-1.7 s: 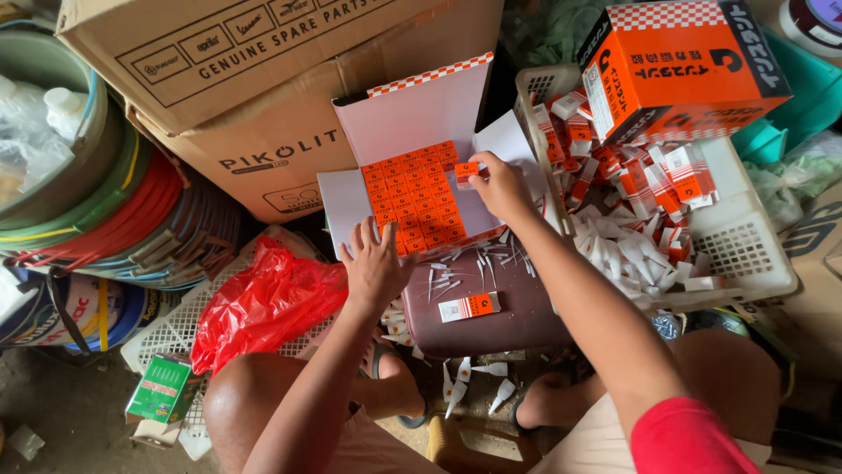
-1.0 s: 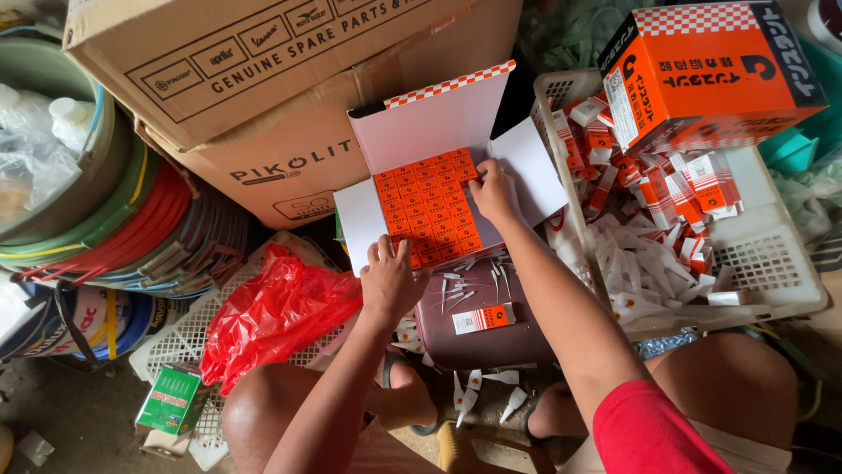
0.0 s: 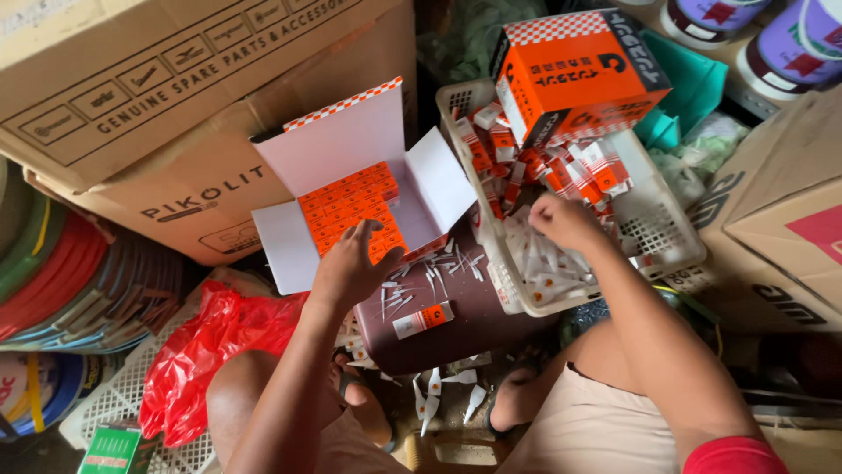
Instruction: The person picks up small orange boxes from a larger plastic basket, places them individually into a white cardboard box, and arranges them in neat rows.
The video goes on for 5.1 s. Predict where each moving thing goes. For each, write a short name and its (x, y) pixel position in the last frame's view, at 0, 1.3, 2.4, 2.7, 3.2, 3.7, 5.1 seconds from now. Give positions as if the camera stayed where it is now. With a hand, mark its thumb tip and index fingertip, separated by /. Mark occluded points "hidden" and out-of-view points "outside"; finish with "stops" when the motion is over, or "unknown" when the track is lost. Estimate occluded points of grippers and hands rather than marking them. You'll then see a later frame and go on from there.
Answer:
small orange glue box: (424, 319) (441, 310) (419, 259) (419, 258) (429, 267) (426, 270) (427, 282)
white glue bottle: hidden (474, 268) (458, 279) (462, 278) (471, 268) (469, 264) hidden
left hand: (401, 253)/(382, 227) (429, 333)/(438, 297) (424, 249)/(410, 250) (404, 247)/(417, 248) (414, 256)/(438, 245) (414, 263)/(438, 244) (412, 246)/(447, 268)
right hand: (528, 218)/(532, 216) (466, 238)/(454, 239) (437, 263)/(421, 254) (436, 256)/(425, 249) (443, 254)/(437, 242) (444, 253)/(436, 242) (440, 245)/(431, 247)

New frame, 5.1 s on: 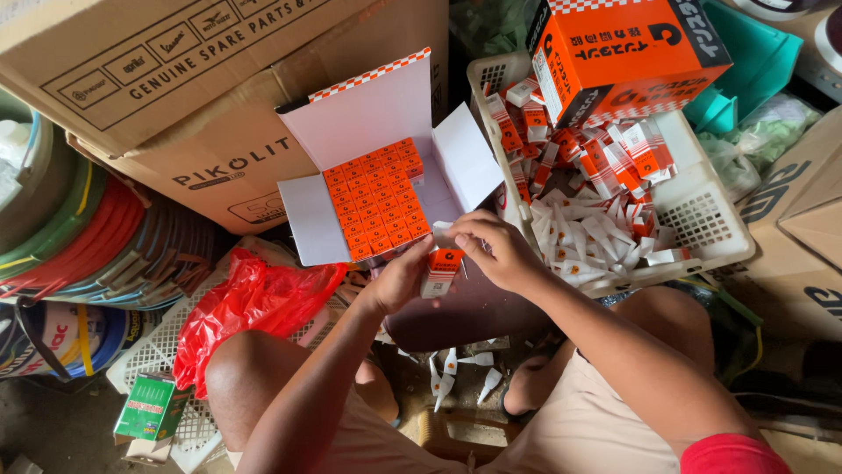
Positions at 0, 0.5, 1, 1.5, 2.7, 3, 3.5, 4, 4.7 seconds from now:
small orange glue box: (442, 269) (392, 241) (392, 243) (400, 247) (417, 259) (406, 249) (407, 254) (407, 256) (426, 269)
thin white nozzle tip: hidden hidden (458, 260) (442, 226) hidden hidden hidden hidden hidden
left hand: (429, 232)/(464, 256) (369, 219)/(409, 226) (369, 220)/(410, 226) (377, 224)/(417, 231) (399, 231)/(434, 240) (385, 226)/(424, 232) (386, 233)/(423, 240) (387, 235)/(423, 240) (396, 238)/(445, 256)
right hand: (457, 233)/(449, 234) (458, 271)/(464, 276) (471, 270)/(476, 273) (443, 247)/(446, 242) (465, 227)/(462, 224) (455, 247)/(458, 250) (471, 250)/(471, 250) (465, 260)/(470, 249) (448, 232)/(434, 227)

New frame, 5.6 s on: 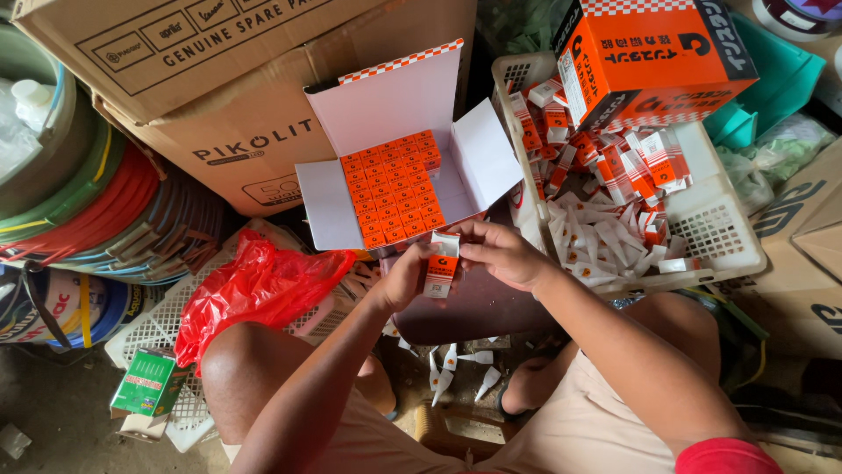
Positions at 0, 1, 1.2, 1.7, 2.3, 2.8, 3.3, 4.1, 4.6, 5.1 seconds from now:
small orange glue box: (442, 266) (447, 268) (447, 269) (443, 270) (438, 223) (441, 169) stops
left hand: (439, 242)/(465, 266) (440, 230)/(473, 254) (440, 233)/(471, 254) (439, 234)/(464, 256) (425, 221)/(426, 208) (400, 251)/(380, 230) (404, 251)/(382, 230) unknown
right hand: (460, 250)/(445, 236) (458, 237)/(447, 233) (457, 239)/(445, 235) (452, 247)/(441, 243) (457, 228)/(451, 208) (443, 178)/(443, 161) (439, 177)/(444, 157) (506, 167)/(517, 125) (582, 194)/(596, 162) (567, 215)/(572, 202)

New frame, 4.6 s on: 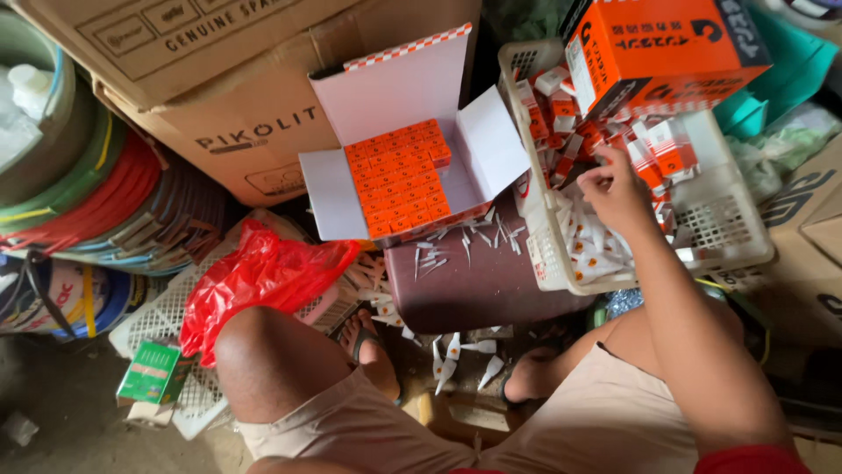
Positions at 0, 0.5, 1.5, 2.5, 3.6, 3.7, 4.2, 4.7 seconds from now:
pair of small orange and white boxes: hidden hidden hidden (534, 110) (555, 115) (566, 113) (529, 151) (490, 269)
bunch of small orange and white boxes: hidden hidden hidden (632, 157) (622, 144) (621, 144) (624, 145) (620, 153)
right hand: (583, 185)/(598, 152) (567, 207)/(573, 193) (522, 173)/(548, 163) (623, 188)/(623, 178) (623, 149)/(625, 153) (626, 137)/(636, 146) (627, 150)/(635, 152) (620, 173)/(632, 167)

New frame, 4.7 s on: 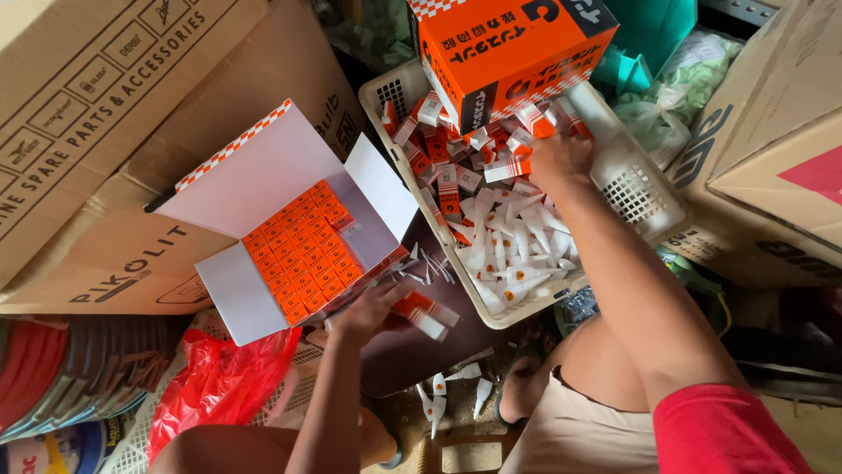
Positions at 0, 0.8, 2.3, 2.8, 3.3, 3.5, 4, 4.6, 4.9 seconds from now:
pair of small orange and white boxes: (424, 312) (431, 280) hidden hidden hidden hidden hidden hidden hidden
bunch of small orange and white boxes: (529, 142) (494, 199) (410, 297) (418, 282) (428, 285) (428, 285) (406, 281) (333, 331) (333, 331)
small orange glue box: hidden hidden (347, 319) (347, 319) (341, 337) (342, 338) (337, 340) (321, 353) (293, 378)
left hand: (418, 310)/(415, 288) (387, 275)/(386, 274) (350, 317)/(360, 299) (340, 326)/(345, 310) (336, 343)/(340, 311) (353, 339)/(349, 307) (365, 332)/(351, 314) (370, 337)/(346, 310) (341, 348)/(348, 317)
right hand: (532, 164)/(544, 153) (498, 232)/(497, 194) (418, 324)/(416, 305) (424, 300)/(426, 271) (422, 354)/(425, 347) (420, 340)/(425, 346) (429, 288)/(420, 270) (366, 340)/(356, 323) (349, 353)/(336, 328)

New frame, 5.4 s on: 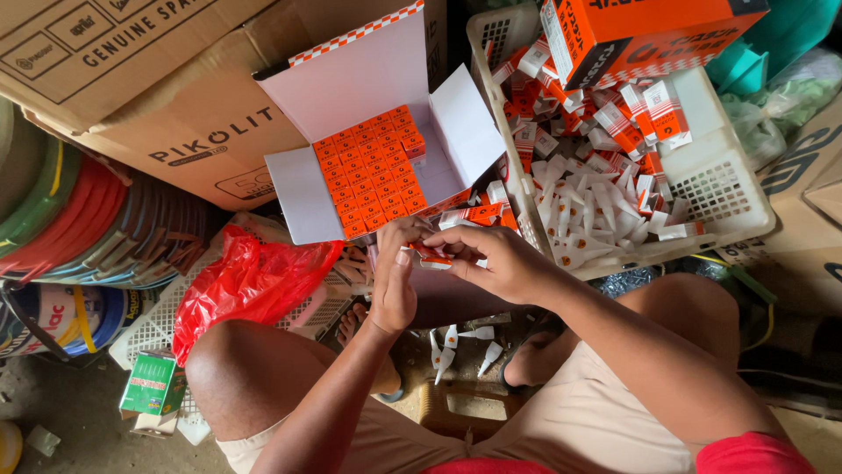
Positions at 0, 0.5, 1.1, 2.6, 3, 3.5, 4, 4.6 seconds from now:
small orange glue box: (432, 255) (439, 236) hidden (437, 242) (402, 221) (380, 234) (400, 228) (421, 235)
left hand: (398, 253)/(433, 240) (441, 233)/(426, 227) (446, 209)/(432, 201) (456, 259)/(417, 220) (421, 242)/(401, 207) (373, 217)/(385, 209) (418, 236)/(407, 207) (437, 250)/(414, 211)
right hand: (449, 263)/(427, 239) (443, 234)/(429, 230) (459, 209)/(439, 221) (456, 224)/(452, 246) (461, 219)/(459, 223) (438, 239)/(436, 239) (567, 204)/(571, 194) (562, 159)/(558, 148)

